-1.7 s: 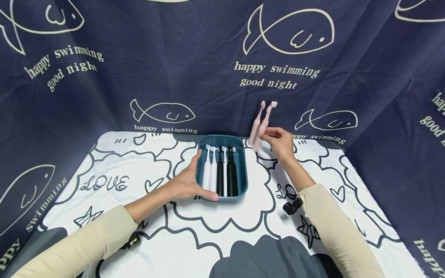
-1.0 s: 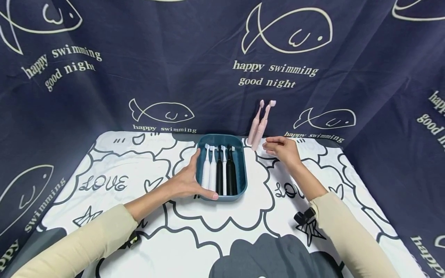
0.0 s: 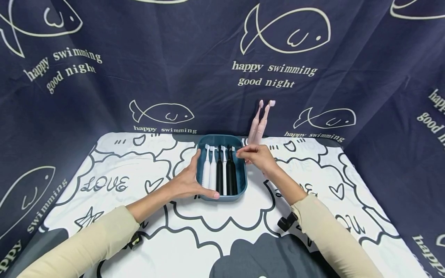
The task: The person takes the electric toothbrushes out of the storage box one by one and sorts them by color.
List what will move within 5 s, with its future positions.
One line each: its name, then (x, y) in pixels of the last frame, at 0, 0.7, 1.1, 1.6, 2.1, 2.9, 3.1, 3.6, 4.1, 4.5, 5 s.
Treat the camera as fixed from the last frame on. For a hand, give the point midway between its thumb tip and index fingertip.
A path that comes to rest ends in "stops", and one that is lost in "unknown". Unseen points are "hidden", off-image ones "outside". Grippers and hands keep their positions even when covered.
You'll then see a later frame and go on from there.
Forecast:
black electric toothbrush: (229, 172) (229, 172) (230, 173) (231, 171) (236, 168) (241, 158) (242, 154) (244, 145) (255, 129) (269, 124) (284, 121)
right hand: (241, 154) (232, 162) (232, 164) (234, 161) (239, 156) (246, 146) (247, 143) (249, 136) (261, 126) (275, 121) (290, 119)

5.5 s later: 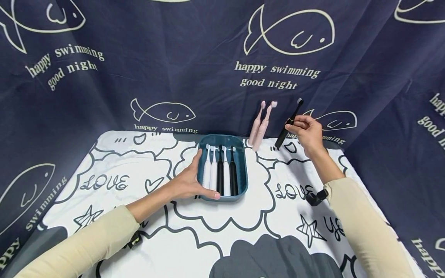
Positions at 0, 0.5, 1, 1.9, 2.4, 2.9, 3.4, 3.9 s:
right hand: (294, 123) (289, 123) (288, 123) (293, 128) (290, 138) (271, 146) (255, 150) (243, 155)

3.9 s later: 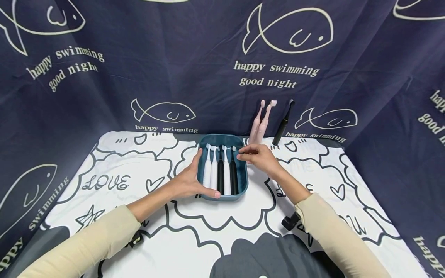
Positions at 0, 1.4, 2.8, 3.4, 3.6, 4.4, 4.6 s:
black electric toothbrush: (234, 172) (233, 172) (240, 159) (241, 157) (244, 153) (262, 135) (269, 133)
right hand: (243, 154) (239, 166) (245, 149) (247, 150) (250, 147) (269, 133) (276, 130)

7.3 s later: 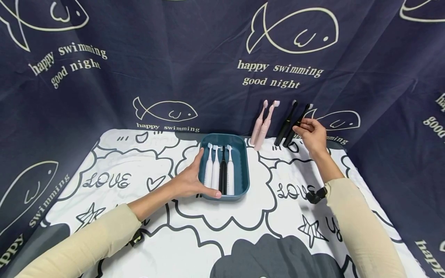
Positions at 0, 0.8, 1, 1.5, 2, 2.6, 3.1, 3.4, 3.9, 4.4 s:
right hand: (302, 123) (304, 133) (303, 138) (291, 142) (270, 144) (248, 143) (229, 152) (225, 157) (229, 162) (228, 164)

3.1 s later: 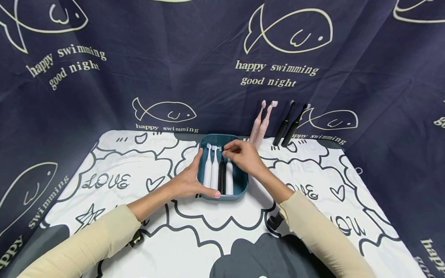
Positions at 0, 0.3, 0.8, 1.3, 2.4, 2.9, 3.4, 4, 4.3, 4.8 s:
black electric toothbrush: (222, 172) (222, 172) (223, 172) (224, 171) (222, 165) (224, 158) (238, 147) (256, 136) (269, 131) (286, 129)
right hand: (228, 151) (224, 157) (228, 161) (227, 164) (224, 150) (229, 147) (245, 137) (266, 128) (279, 123) (295, 123)

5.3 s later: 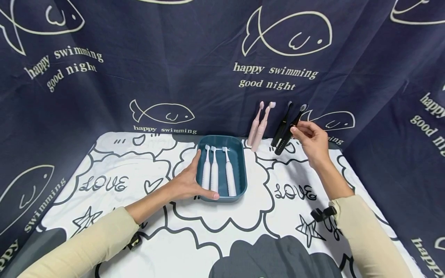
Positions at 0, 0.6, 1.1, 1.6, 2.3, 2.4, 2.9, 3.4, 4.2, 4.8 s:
right hand: (297, 127) (295, 128) (296, 129) (294, 128) (296, 128) (296, 128) (299, 130) (286, 139) (249, 152) (240, 149)

